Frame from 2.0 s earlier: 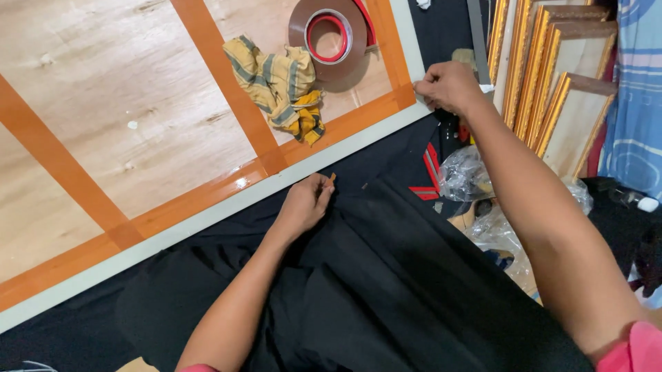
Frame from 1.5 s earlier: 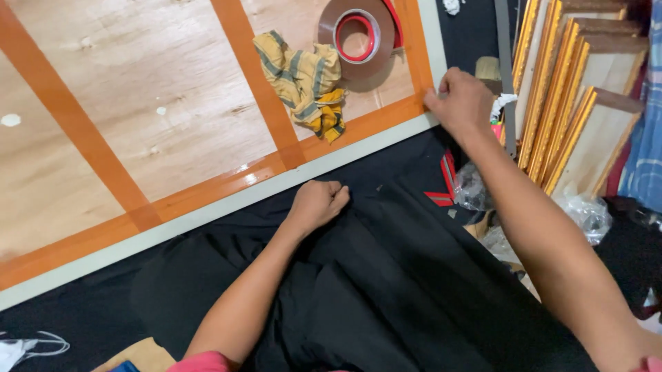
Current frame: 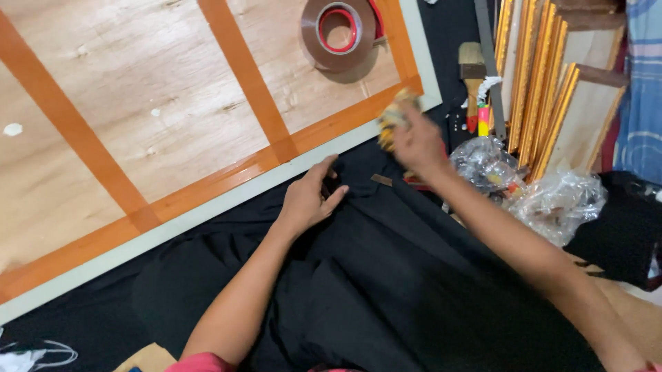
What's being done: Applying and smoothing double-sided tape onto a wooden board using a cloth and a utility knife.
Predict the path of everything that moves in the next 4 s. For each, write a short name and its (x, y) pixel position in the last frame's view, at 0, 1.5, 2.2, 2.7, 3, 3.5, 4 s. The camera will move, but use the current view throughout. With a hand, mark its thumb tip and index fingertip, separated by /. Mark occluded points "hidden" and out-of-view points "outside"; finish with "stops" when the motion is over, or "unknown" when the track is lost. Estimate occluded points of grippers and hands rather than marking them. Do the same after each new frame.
yellow striped cloth: (397, 116) (354, 111) (315, 128) (394, 79) (365, 101) (352, 104) (415, 49)
left hand: (344, 187)/(337, 163) (318, 183)/(292, 148) (316, 181)/(291, 148) (323, 178)/(295, 145) (313, 174)/(293, 146) (324, 181)/(294, 145) (326, 177)/(302, 144)
right hand: (397, 127)/(392, 104) (329, 156)/(338, 125) (306, 168)/(312, 137) (373, 115)/(388, 90) (324, 145)/(346, 114) (327, 144)/(346, 113) (388, 86)/(404, 59)

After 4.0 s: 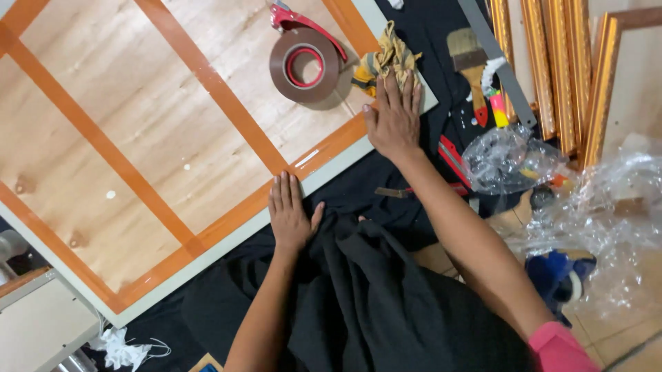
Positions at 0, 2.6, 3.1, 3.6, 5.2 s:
yellow striped cloth: (386, 64) hidden outside outside (39, 91)
left hand: (324, 201)/(292, 176) (127, 300)/(102, 310) (119, 305)/(98, 312) (113, 311)/(97, 311) (121, 296)/(91, 312)

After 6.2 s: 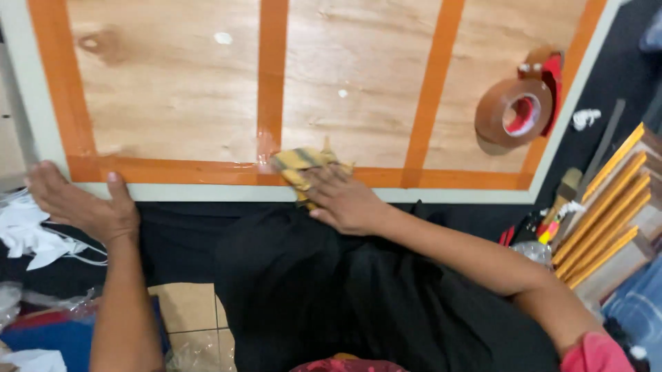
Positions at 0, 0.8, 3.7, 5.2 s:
yellow striped cloth: (307, 169) outside hidden (522, 249)
left hand: (112, 177)/(46, 167) (116, 168)/(55, 169) (418, 148)/(415, 109) (390, 151)/(381, 117)
right hand: (313, 215)/(302, 188) outside unknown

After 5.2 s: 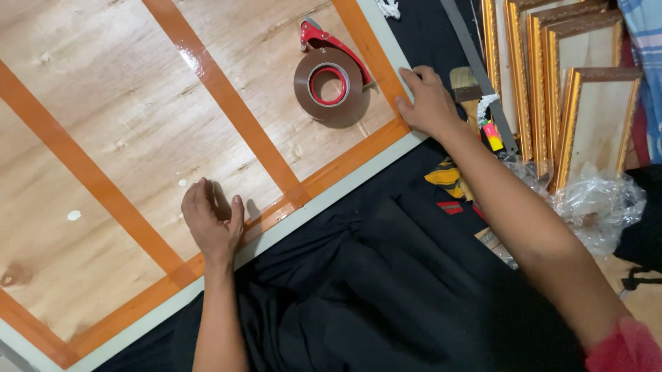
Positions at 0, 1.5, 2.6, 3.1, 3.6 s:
left hand: (238, 196)/(204, 180) (227, 168)/(193, 157) (244, 201)/(218, 183) (244, 197)/(214, 182) (227, 207)/(199, 192)
right hand: (398, 100)/(402, 72) (407, 58)/(396, 41) (354, 254)/(352, 252) (383, 206)/(378, 202) (388, 186)/(389, 184)

